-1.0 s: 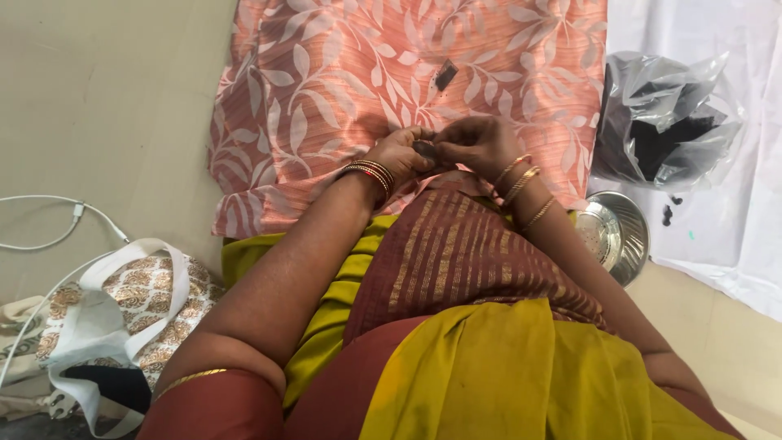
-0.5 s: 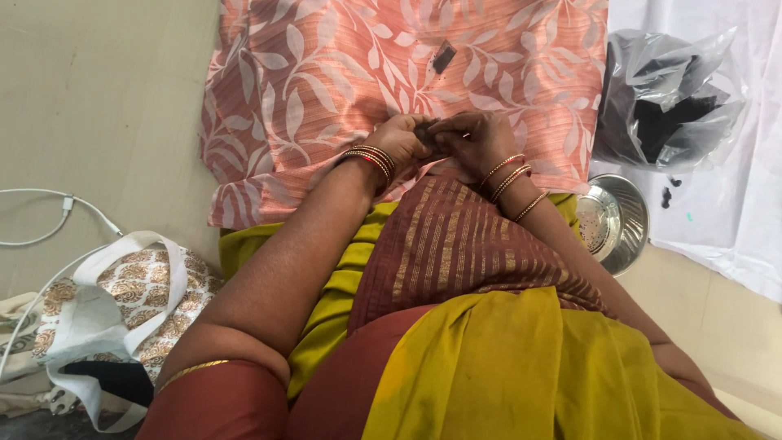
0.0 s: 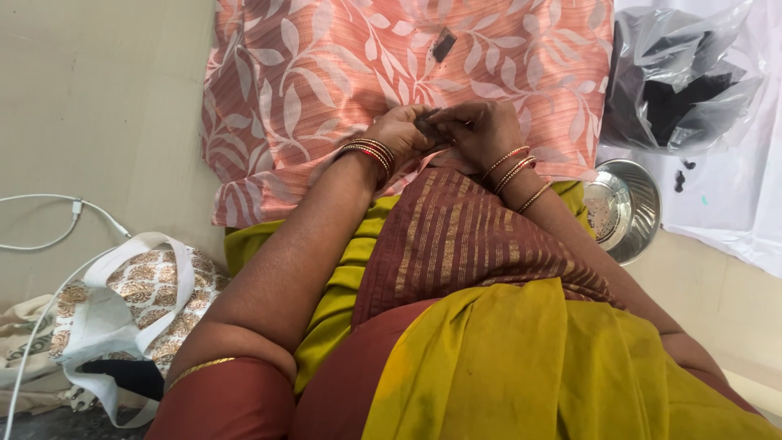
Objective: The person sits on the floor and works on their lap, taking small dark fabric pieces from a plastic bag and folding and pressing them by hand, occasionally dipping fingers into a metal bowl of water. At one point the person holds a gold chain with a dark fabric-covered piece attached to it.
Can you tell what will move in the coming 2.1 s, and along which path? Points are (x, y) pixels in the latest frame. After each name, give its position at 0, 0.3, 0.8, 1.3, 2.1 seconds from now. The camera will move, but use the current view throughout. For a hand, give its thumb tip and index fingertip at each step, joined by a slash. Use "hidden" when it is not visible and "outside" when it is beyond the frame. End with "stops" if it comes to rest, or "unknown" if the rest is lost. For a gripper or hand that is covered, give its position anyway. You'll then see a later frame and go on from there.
right hand: (441, 124)/(436, 114) (442, 124)/(436, 116) (444, 126)/(437, 117) (549, 116)/(546, 104) (497, 112)/(491, 103)

